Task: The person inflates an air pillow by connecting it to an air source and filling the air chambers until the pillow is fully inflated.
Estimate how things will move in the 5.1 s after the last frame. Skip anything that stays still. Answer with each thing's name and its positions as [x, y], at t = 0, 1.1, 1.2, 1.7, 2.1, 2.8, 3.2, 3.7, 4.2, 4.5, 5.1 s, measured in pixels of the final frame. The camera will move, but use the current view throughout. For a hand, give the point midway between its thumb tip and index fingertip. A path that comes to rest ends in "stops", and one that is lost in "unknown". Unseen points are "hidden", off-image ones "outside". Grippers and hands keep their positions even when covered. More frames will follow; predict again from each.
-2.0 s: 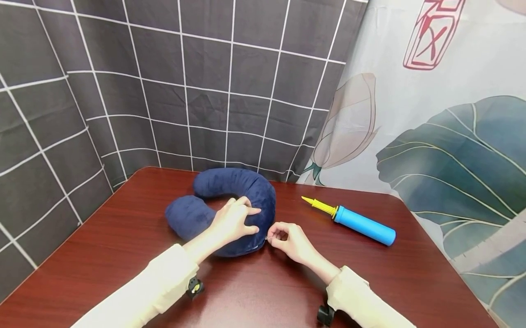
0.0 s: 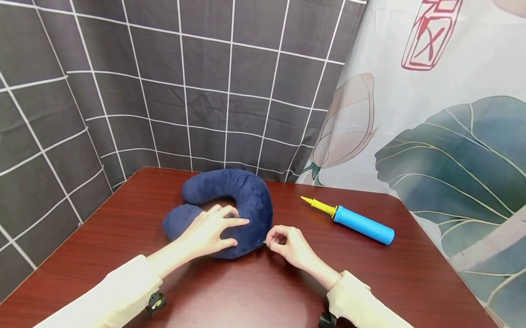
navy U-shaped neck pillow: [245, 200] [242, 199] [242, 199] [239, 206] [239, 206] [240, 201] [239, 200] [237, 201] [236, 200] [234, 199] [233, 196]
left hand: [246, 234] [256, 228] [258, 229] [226, 227] [217, 230] [237, 232] [241, 235] [252, 236] [246, 231] [241, 225] [238, 224]
right hand: [269, 246] [272, 241] [274, 239] [279, 236] [280, 235] [289, 224] [291, 221] [291, 218] [286, 213] [273, 214] [272, 211]

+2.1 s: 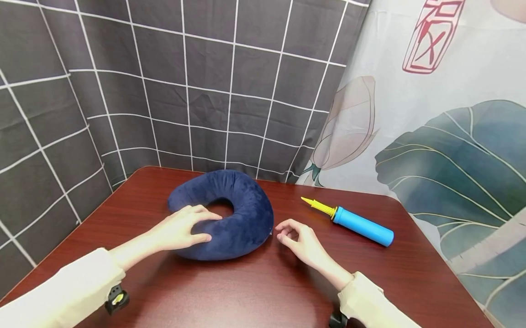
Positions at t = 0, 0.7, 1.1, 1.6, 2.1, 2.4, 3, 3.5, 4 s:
navy U-shaped neck pillow: [240, 206] [241, 201] [240, 200] [239, 201] [237, 200] [235, 199] [234, 196] stops
left hand: [218, 230] [238, 232] [241, 235] [253, 236] [247, 231] [242, 225] [239, 224] [232, 218] [232, 218]
right hand: [280, 235] [289, 224] [292, 221] [291, 219] [287, 213] [273, 214] [272, 212] [273, 206] [274, 202]

